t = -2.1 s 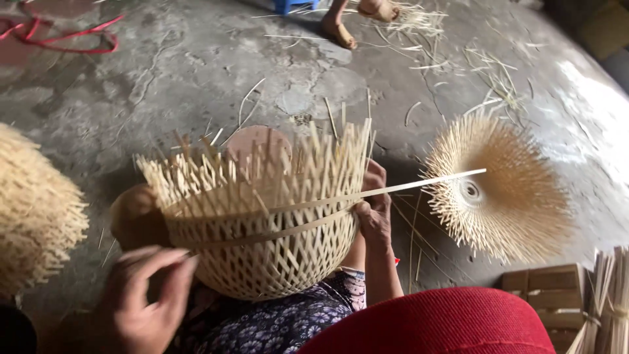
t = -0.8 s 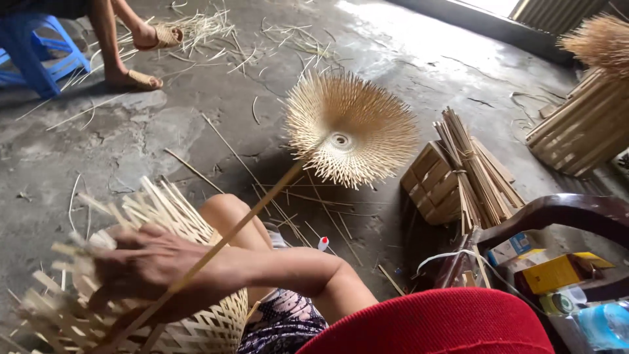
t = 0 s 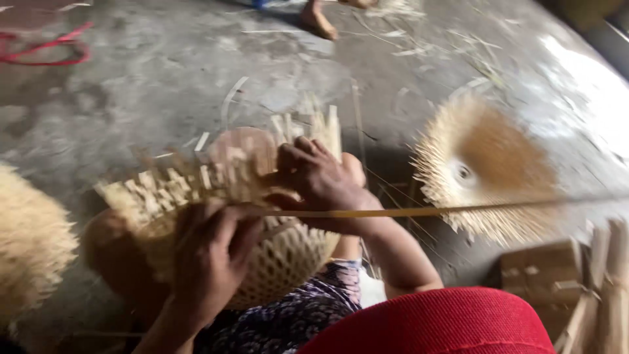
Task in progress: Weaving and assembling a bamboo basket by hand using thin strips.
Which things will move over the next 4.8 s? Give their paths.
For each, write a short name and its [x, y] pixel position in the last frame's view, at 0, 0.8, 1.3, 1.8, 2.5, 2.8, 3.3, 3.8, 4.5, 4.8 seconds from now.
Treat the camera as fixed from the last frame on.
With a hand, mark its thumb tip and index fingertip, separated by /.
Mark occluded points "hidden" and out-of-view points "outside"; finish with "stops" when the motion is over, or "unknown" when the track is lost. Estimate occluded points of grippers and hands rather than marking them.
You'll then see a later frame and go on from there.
open-weave bamboo basket: [241, 221] [232, 221] [227, 222] [229, 226] [228, 219] [229, 220] [228, 222] [230, 224] stops
long thin bamboo strip: [413, 211] [401, 189] [351, 178] [347, 154] [336, 156] [332, 153] [324, 149] [326, 150] [332, 152] [335, 155]
left hand: [255, 221]/[250, 211] [259, 220]/[247, 215] [254, 215]/[243, 210] [255, 203]/[243, 202] [261, 195]/[241, 199] [258, 199]/[237, 201] [234, 216]/[218, 197] [225, 205]/[213, 205] [251, 205]/[239, 200] [261, 199]/[235, 175]
right hand: [267, 204]/[262, 186] [262, 205]/[259, 187] [262, 218]/[269, 206] [287, 184]/[292, 181] [287, 195]/[290, 189] [288, 197]/[292, 191] [284, 193]/[298, 191] stops

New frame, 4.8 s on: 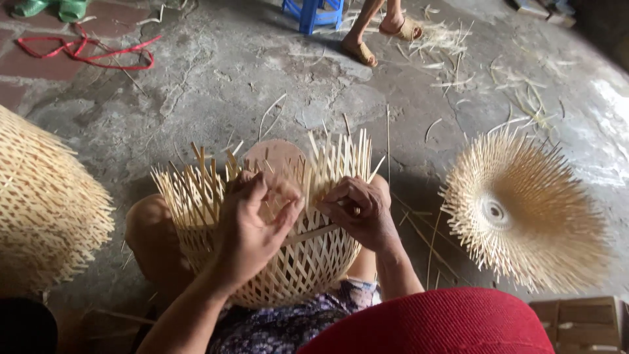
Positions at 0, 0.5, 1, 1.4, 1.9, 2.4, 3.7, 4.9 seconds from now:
open-weave bamboo basket: [270, 224] [273, 217] [272, 218] [269, 219] [270, 220] [274, 220] [252, 223] [269, 221]
long thin bamboo strip: [375, 171] [393, 190] [449, 205] [433, 218] [462, 253] [463, 269] [379, 160] [384, 174]
left hand: [300, 203]/[282, 177] [301, 222]/[307, 202] [308, 222]/[305, 208] [310, 223]/[305, 208] [309, 220]/[304, 207] [308, 220]/[303, 208] [297, 214]/[299, 199] [304, 202]/[292, 208]
right hand: [321, 204]/[334, 204] [349, 206]/[358, 201] [344, 207]/[342, 197] [330, 200]/[329, 189] [323, 198]/[326, 186] [318, 209]/[324, 196] [313, 204]/[316, 197] [334, 197]/[344, 194]

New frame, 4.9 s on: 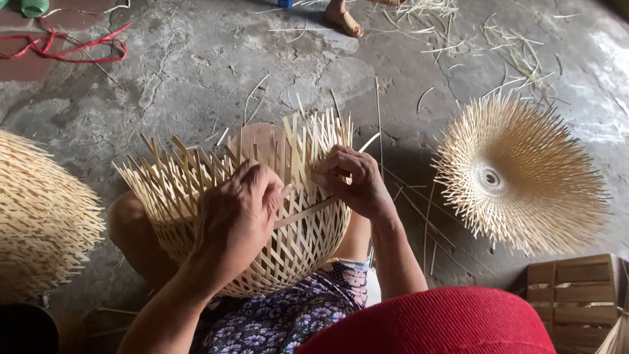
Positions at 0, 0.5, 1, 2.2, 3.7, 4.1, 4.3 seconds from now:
open-weave bamboo basket: [248, 208] [243, 209] [245, 209] [286, 194] [245, 205] stops
long thin bamboo strip: [362, 149] [360, 152] [376, 149] [356, 161] hidden hidden hidden
left hand: [283, 186]/[270, 193] [283, 185]/[270, 187] [286, 189]/[271, 188] [264, 197]/[251, 205] [298, 241]/[278, 192] [288, 243]/[275, 192] [290, 242]/[278, 190]
right hand: [313, 178]/[323, 174] [319, 230]/[318, 205] [323, 245]/[319, 206] [325, 269]/[322, 225] [312, 184]/[322, 184] [315, 183]/[323, 181] [315, 180]/[324, 180]

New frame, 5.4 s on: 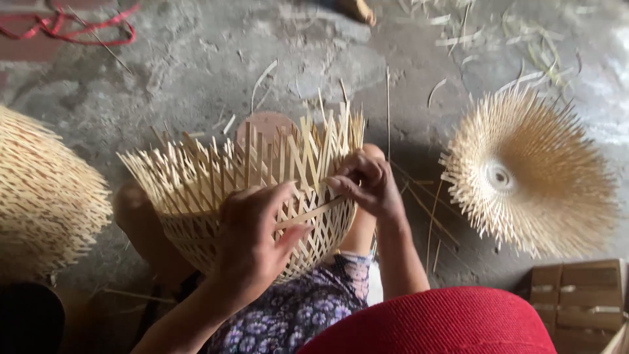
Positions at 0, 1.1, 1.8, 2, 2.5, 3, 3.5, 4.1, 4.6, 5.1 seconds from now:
open-weave bamboo basket: [251, 197] [265, 200] [269, 197] [264, 197] [265, 196] [261, 196] [262, 195] [261, 197] [256, 197] [258, 203]
long thin bamboo strip: hidden [365, 150] [380, 151] [377, 152] [377, 152] [377, 153] [392, 175] [457, 209] [441, 204] [426, 215]
left hand: [305, 226]/[282, 188] [199, 185]/[185, 179] [271, 192]/[258, 185] [276, 191]/[263, 175] [281, 194]/[271, 189] [293, 200]/[282, 179] [300, 210]/[299, 188] [297, 206]/[293, 193] [299, 208]/[290, 196] [298, 207]/[289, 198]
right hand: [330, 186]/[342, 187] [309, 187]/[326, 193] [313, 193]/[333, 196] [312, 190]/[334, 194] [312, 189]/[334, 194] [311, 192]/[331, 194] [365, 190]/[365, 183] [305, 187]/[309, 165] [304, 187]/[308, 173] [311, 189]/[318, 175]

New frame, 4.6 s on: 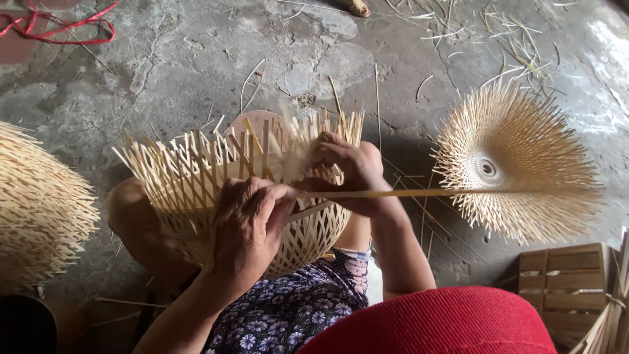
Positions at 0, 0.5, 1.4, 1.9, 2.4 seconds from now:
long thin bamboo strip: [432, 193] [418, 203] [334, 199] [441, 171] [412, 175]
left hand: [294, 204]/[284, 192] [293, 203]/[284, 194] [297, 203]/[285, 198] [289, 208]/[278, 196] [293, 243]/[285, 210]
right hand: [298, 183]/[301, 169] [305, 185]/[311, 171] [296, 195]/[299, 177] [319, 167]/[320, 160] [297, 174]/[308, 172]

